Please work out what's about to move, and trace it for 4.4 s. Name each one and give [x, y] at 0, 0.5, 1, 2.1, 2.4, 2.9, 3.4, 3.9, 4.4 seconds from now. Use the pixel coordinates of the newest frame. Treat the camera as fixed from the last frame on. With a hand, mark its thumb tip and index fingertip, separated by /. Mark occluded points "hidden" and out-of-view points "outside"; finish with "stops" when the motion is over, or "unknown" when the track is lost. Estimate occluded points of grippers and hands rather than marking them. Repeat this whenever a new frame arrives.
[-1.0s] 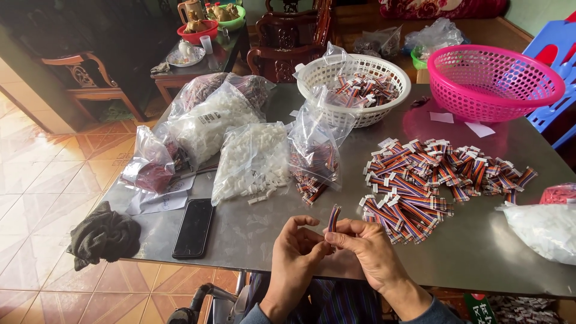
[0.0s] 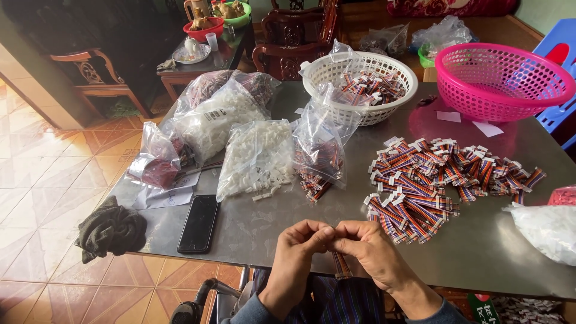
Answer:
multicolored ribbon cable: [339, 258] [326, 231] [334, 226] [335, 228] [334, 228] [336, 229] [339, 232] [336, 230] [343, 232]
small white plastic connector: [257, 198] [257, 198] [257, 198] [323, 222] [325, 223] [327, 225] stops
left hand: [332, 229]/[332, 234] [325, 221]/[320, 232] [297, 216]/[288, 205] [318, 219]/[328, 211] [322, 220]/[329, 215] [324, 221]/[334, 219] [326, 228]/[334, 222] stops
right hand: [326, 241]/[326, 247] [324, 232]/[321, 235] [333, 227]/[331, 236] [335, 230]/[335, 238] [334, 230]/[334, 239] [336, 230]/[338, 242] [336, 233]/[339, 245] [334, 232]/[332, 242] [336, 237]/[340, 247]

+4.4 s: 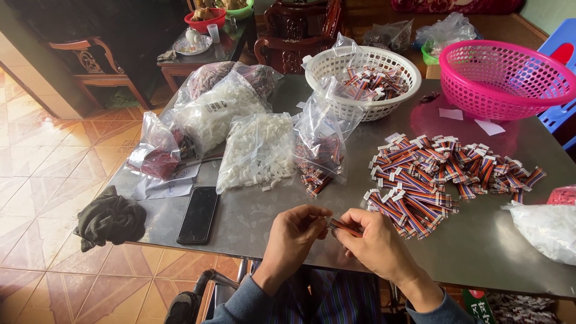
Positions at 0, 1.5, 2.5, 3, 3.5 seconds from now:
multicolored ribbon cable: [343, 227] [335, 224] [327, 227] [323, 229] [374, 221]
small white plastic connector: [328, 221] [327, 221] hidden hidden [363, 210]
left hand: [325, 218]/[332, 218] [323, 220]/[332, 219] [322, 217]/[321, 231] [319, 217]/[317, 232] [317, 196]/[310, 195]
right hand: [336, 231]/[339, 241] [331, 227]/[328, 235] [326, 225]/[329, 238] [319, 228]/[317, 236] [368, 210]/[375, 221]

